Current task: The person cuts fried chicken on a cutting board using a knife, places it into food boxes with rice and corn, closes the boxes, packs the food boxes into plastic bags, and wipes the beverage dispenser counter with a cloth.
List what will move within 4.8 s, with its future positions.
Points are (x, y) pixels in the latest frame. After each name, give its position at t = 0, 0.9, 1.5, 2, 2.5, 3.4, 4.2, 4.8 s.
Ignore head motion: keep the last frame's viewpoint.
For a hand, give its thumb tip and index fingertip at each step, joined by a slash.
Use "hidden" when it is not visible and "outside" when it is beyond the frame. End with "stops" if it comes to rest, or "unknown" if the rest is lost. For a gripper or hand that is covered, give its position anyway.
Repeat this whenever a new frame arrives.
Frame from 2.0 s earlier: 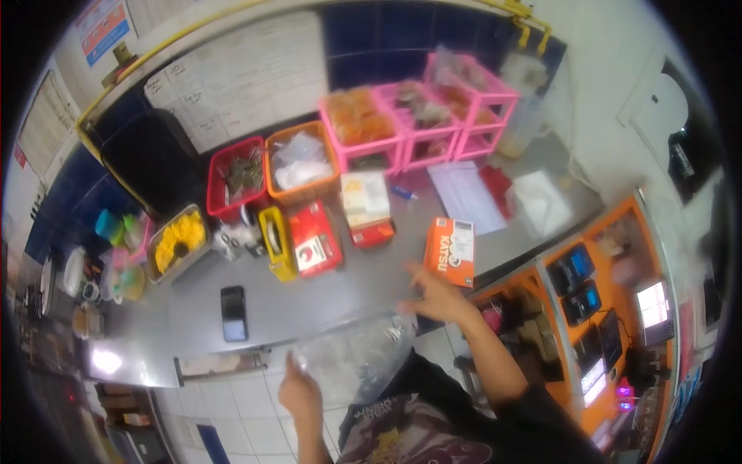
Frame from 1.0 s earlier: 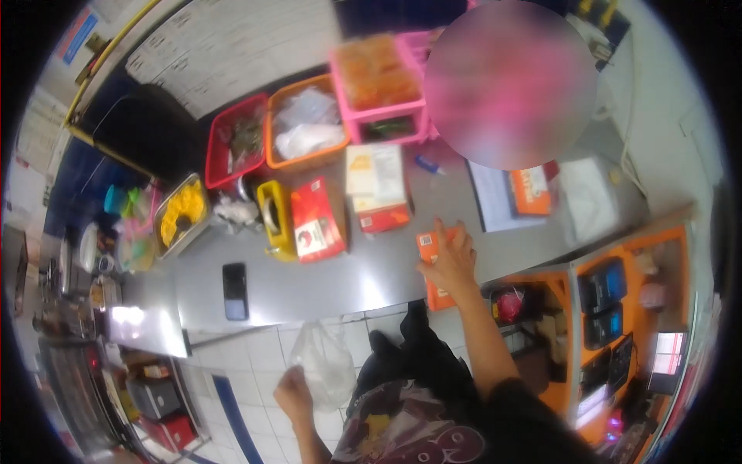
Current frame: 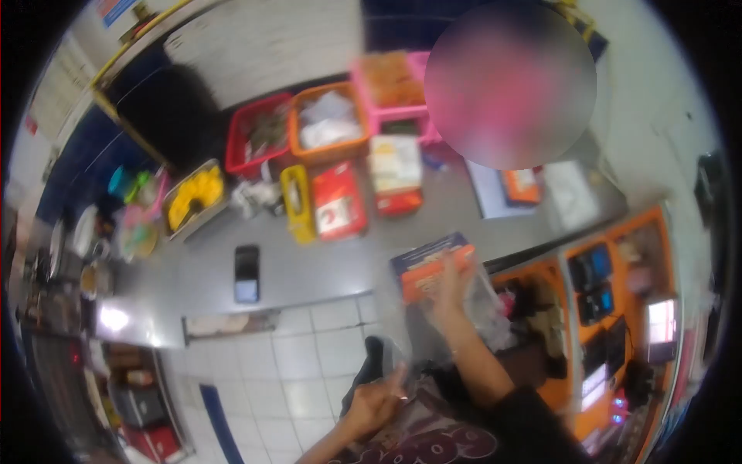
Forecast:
clear plastic bag: (446, 316) (417, 257) (425, 272) (434, 257) (421, 247) (465, 232) stops
orange katsu food box with white label: (521, 186) (525, 178) (446, 245) (426, 245) (421, 240) (452, 232) stops
orange katsu food box: (434, 269) (415, 245) (415, 245) hidden hidden hidden hidden hidden
plastic-wrapped white spoons: (328, 133) (328, 133) (328, 133) (328, 133) (328, 133) (320, 137) (355, 133) (349, 106)
left hand: (397, 386)/(398, 360) (392, 257)/(397, 258) (427, 317)/(425, 287) (428, 302)/(422, 300) (396, 237)/(402, 246) (281, 195)/(292, 201) (287, 127)/(292, 137) (302, 89)/(288, 69)
right hand: (450, 251)/(458, 254) (512, 178)/(522, 142) (425, 228)/(469, 204) (480, 214)/(487, 200) (456, 174)/(445, 161) (313, 130)/(323, 130) (347, 115)/(353, 117) (349, 90)/(359, 79)

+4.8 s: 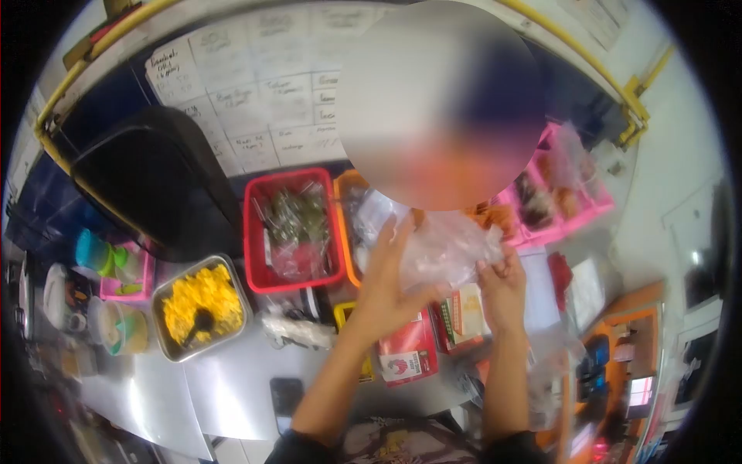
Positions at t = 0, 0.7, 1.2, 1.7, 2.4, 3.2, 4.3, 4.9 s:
plastic-wrapped white spoons: (446, 249) (498, 376) hidden hidden hidden hidden (516, 348) hidden
left hand: (437, 273)/(409, 220) (569, 371)/(569, 356) unknown
right hand: (479, 262)/(488, 244) (578, 358)/(593, 345) (618, 385)/(620, 379) (634, 403)/(642, 401) (626, 401)/(634, 402) (626, 401)/(637, 403) (574, 384)/(596, 357) (581, 358)/(590, 335)

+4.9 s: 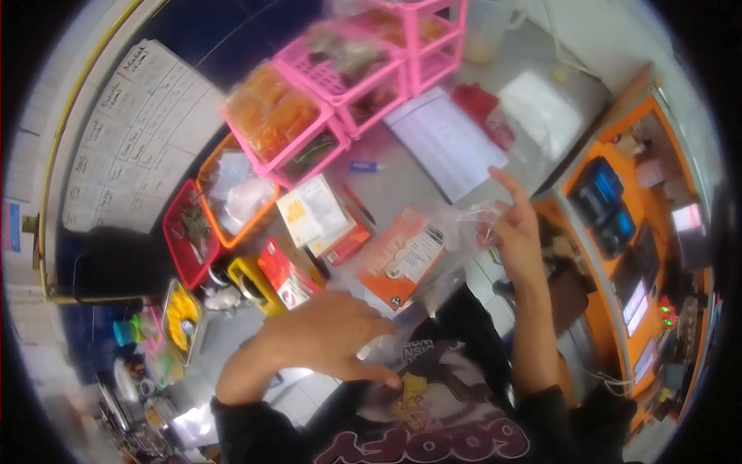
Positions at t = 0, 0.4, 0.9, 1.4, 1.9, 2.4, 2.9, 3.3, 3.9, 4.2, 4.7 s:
clear plastic bag: (412, 264) (406, 268) (428, 250) (373, 271) (411, 254) (400, 260) (461, 329) (449, 300) (433, 253) (440, 263) (424, 270)
orange katsu food box with white label: (402, 259) (402, 259) (410, 249) (381, 266) (409, 262) (382, 253) (477, 303) (458, 302) (433, 251) (437, 259) (422, 258)
left hand: (389, 361)/(376, 330) (451, 230)/(447, 230) (433, 278)/(415, 264) (385, 300)/(369, 276) (407, 258)/(401, 242) (411, 319)/(418, 312) (379, 348)/(388, 302) (372, 322)/(391, 324) (202, 286)/(202, 295) (189, 300)/(193, 303) (413, 269)/(416, 264)
right hand: (483, 218)/(492, 172) (465, 228)/(468, 173) (488, 201)/(477, 160) (389, 278)/(369, 232) (413, 296)/(418, 240) (408, 259)/(406, 232) (503, 268)/(455, 245) (426, 297)/(414, 272) (426, 249)/(432, 240) (435, 259)/(441, 252) (441, 280)/(440, 269)

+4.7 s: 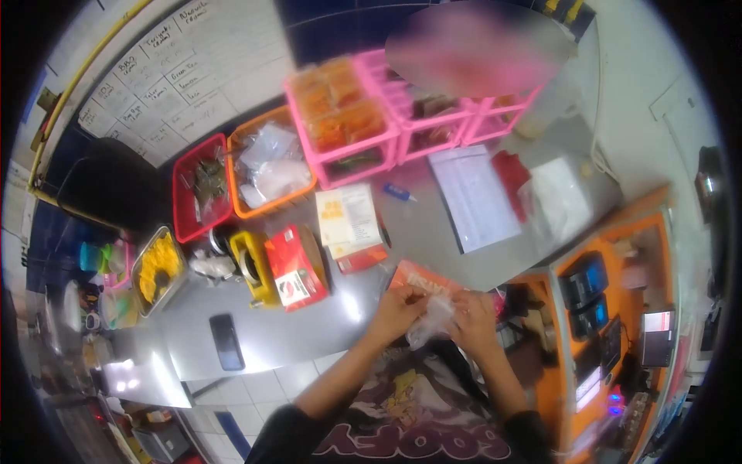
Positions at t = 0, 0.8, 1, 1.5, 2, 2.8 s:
clear plastic bag: (427, 304) (431, 296) (432, 294) (433, 294) (463, 314) (601, 143)
orange katsu food box with white label: (422, 292) (420, 291) (420, 290) (422, 291) (464, 305) (599, 140)
left hand: (425, 299)/(426, 296) (440, 315)/(440, 314) (439, 315)/(439, 315) (441, 316)/(437, 311) (455, 290)/(459, 283) (481, 243)/(475, 246)
right hand: (449, 316)/(452, 307) (453, 300)/(445, 301) (451, 300)/(445, 302) (451, 302)/(445, 304) (480, 334)/(474, 322) (604, 144)/(606, 138)

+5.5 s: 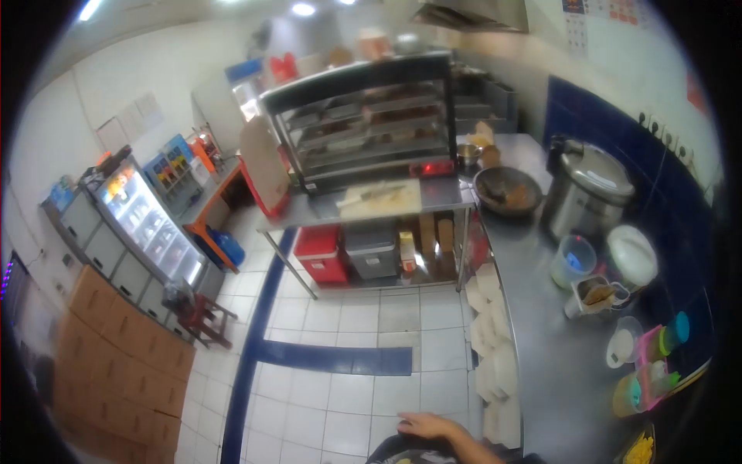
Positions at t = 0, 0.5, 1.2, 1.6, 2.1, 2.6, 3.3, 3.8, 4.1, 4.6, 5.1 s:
stack of open red food boxes: (265, 168) (265, 168) (265, 168) (265, 168) (265, 168) (264, 170) (290, 161) (254, 136) (251, 134) (276, 159) (254, 169)
left hand: (332, 444)/(336, 446) (360, 252)/(390, 261) (299, 204)/(295, 201) (334, 195)/(331, 193) (298, 210)/(306, 213) (246, 186)/(255, 187) (271, 185)/(280, 190) (261, 153)/(260, 150) (256, 155)/(253, 154) (273, 199)/(279, 205) (228, 222)/(232, 225)
right hand: (393, 420)/(394, 401) (425, 327)/(435, 319) (408, 275)/(414, 280) (381, 274)/(387, 282) (374, 265)/(378, 272) (375, 241)/(378, 247) (370, 245)/(372, 251) (369, 158)/(372, 160) (375, 145)/(379, 147) (313, 187)/(316, 189) (263, 233)/(266, 235)

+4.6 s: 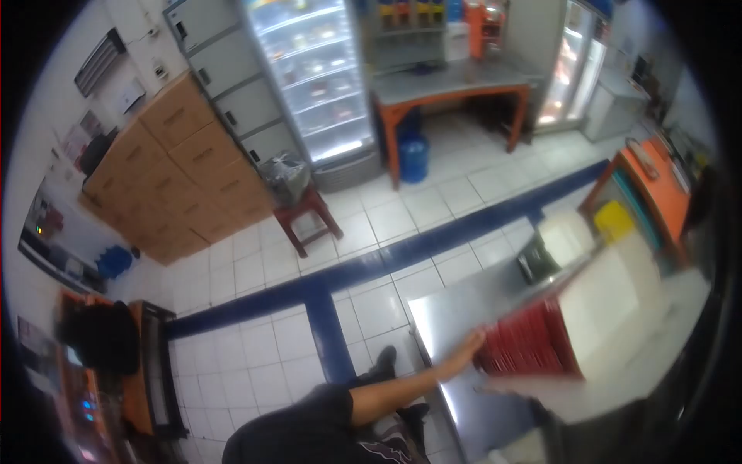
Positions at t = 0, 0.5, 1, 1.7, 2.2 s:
stack of open red food boxes: (574, 334) (527, 271) hidden hidden hidden
left hand: (480, 333)/(483, 325) (384, 245)/(391, 242) (410, 150)/(415, 151) (421, 61)/(415, 67) (433, 65)/(424, 66)
right hand: (530, 401)/(530, 398) (427, 291)/(427, 296) (428, 259)/(426, 263) (466, 87)/(475, 91) (464, 69)/(472, 68)

